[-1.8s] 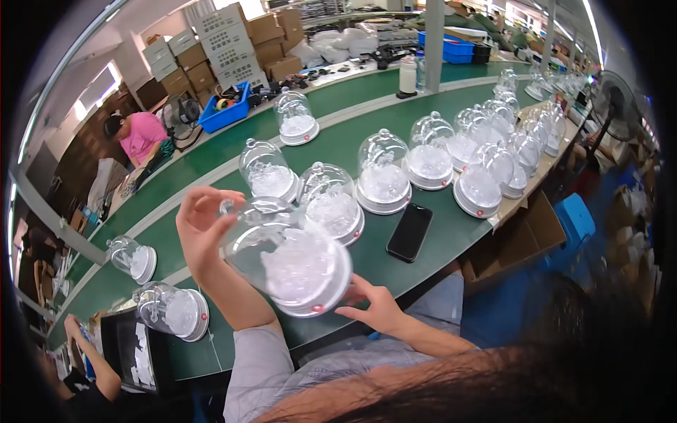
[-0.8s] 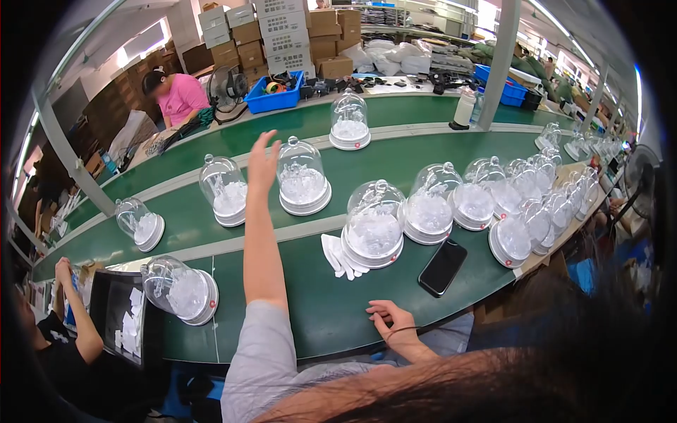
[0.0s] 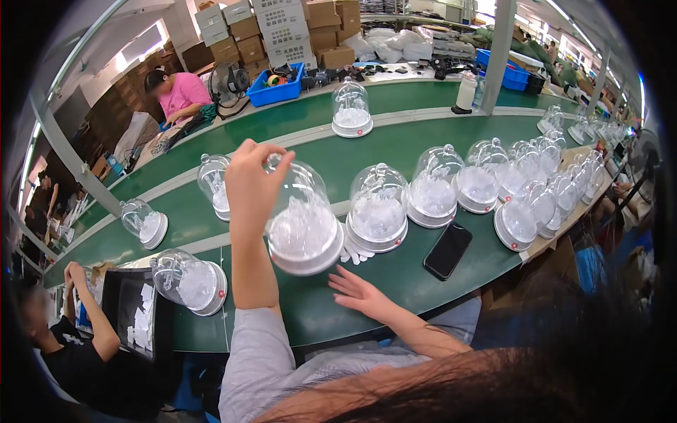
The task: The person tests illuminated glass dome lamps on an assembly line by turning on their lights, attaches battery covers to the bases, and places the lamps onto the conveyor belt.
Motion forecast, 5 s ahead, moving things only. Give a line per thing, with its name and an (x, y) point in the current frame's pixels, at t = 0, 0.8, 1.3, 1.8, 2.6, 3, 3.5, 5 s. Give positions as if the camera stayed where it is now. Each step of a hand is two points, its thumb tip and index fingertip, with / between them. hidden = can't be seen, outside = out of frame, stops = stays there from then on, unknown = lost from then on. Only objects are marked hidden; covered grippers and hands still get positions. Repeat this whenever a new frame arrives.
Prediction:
glass dome lamp with white base: (301, 217) (305, 261) (300, 256) (308, 262) (314, 267) (313, 259) (314, 252) (315, 245)
left hand: (290, 157)/(280, 154) (290, 203)/(296, 186) (293, 202)/(288, 188) (311, 200)/(305, 194) (270, 290)/(281, 280) (269, 265)/(279, 246) (293, 247)/(303, 222) (292, 231)/(305, 216)
right hand: (341, 300)/(339, 267) (350, 277)/(329, 280) (355, 277)/(335, 279) (353, 275)/(337, 274) (354, 279)/(352, 257) (352, 282)/(348, 259) (346, 286)/(348, 261) (338, 293)/(344, 267)

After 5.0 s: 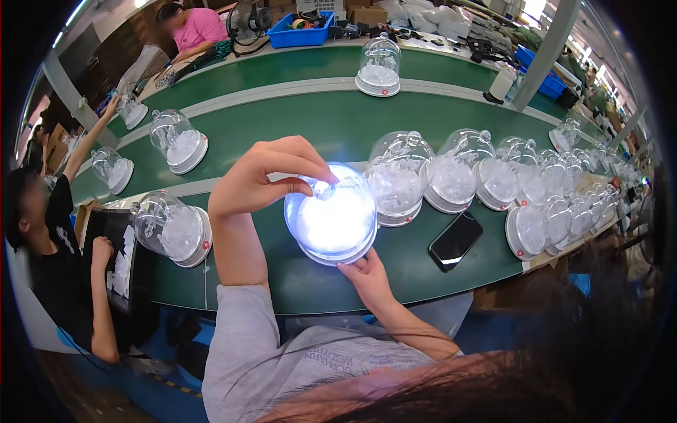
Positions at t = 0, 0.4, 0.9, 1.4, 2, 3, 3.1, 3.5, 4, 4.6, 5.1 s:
glass dome lamp with white base: (331, 214) (336, 218) (325, 171) (274, 117) (203, 130) stops
glass dome lamp with white base: (456, 171) (456, 171) (456, 171) (456, 171) (456, 171) (496, 146) (486, 145) (320, 223) (332, 204) (341, 210) (321, 233)
left hand: (309, 194)/(330, 180) (313, 221)/(336, 202) (295, 112)/(290, 100) (254, 98)/(247, 91) (369, 122)/(369, 106) (518, 82)/(497, 73) (495, 46)/(472, 48) (345, 175)/(332, 164) (268, 202)/(256, 189) (250, 176)/(249, 165) (309, 159)/(312, 146)
right hand: (340, 266)/(350, 237) (341, 266)/(354, 237) (345, 265)/(348, 235) (346, 265)/(342, 242) (348, 265)/(341, 247) (353, 263)/(347, 251) (356, 263)/(350, 248) (386, 246)/(349, 240) (348, 253)/(368, 227) (365, 253)/(370, 228) (363, 233)/(329, 229)

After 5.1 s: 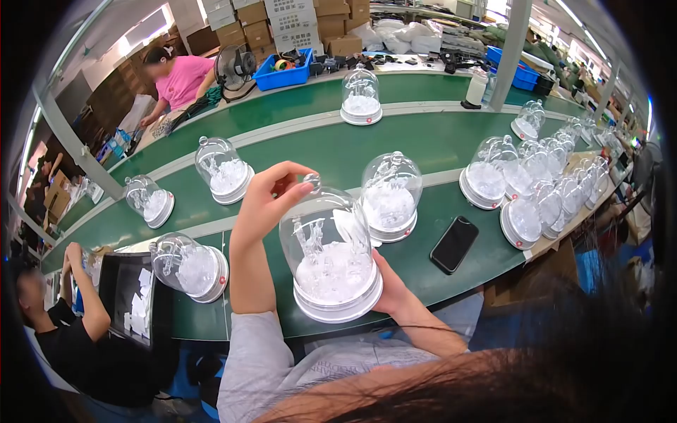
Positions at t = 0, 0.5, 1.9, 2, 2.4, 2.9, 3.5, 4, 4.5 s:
glass dome lamp with white base: (329, 254) (330, 256) (335, 232) (337, 230) (318, 189) (302, 145) (309, 141) stops
glass dome lamp with white base: (390, 197) (390, 197) (390, 197) (390, 197) (390, 197) (390, 197) (390, 197) (392, 194) (392, 216)
left hand: (311, 188)/(312, 176) (330, 178)/(326, 182) (317, 202)/(309, 191) (319, 199)/(312, 189) (300, 145)/(291, 143) (291, 125)/(284, 118) (400, 165)/(403, 148) (395, 158)/(394, 148) (409, 176)/(408, 163)
right hand: (366, 248)/(335, 250) (365, 257)/(331, 262) (359, 267)/(351, 252) (360, 267)/(353, 250) (357, 262)/(353, 246) (353, 266)/(353, 247) (356, 273)/(342, 253) (360, 271)/(346, 256) (503, 232)/(541, 173)

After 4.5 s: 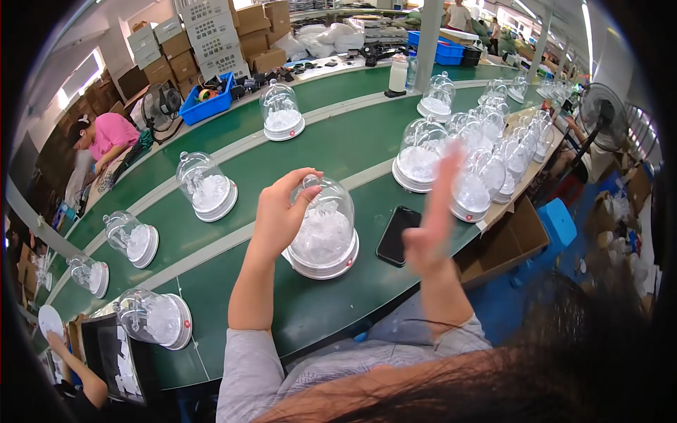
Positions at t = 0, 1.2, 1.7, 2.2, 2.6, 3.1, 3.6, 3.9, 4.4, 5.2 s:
glass dome lamp with white base: (320, 228) (328, 217) (330, 212) (332, 210) (308, 192) (284, 189) (284, 196) (289, 191) (287, 193) (282, 195)
left hand: (318, 189)/(316, 175) (292, 186)/(305, 173) (293, 186)/(308, 174) (329, 180)/(328, 160) (272, 160)/(266, 145) (237, 166)/(232, 151) (263, 163)/(237, 144) (288, 175)/(263, 143) (272, 159)/(259, 145) (258, 153)/(256, 147)
right hand: (417, 230)/(456, 151) (310, 182)/(326, 134) (371, 167)/(367, 153) (367, 185)/(363, 174) (348, 164)/(341, 157) (312, 227)/(306, 220) (312, 218)/(304, 223) (306, 225)/(303, 228) (304, 222)/(301, 226) (308, 211)/(298, 225)

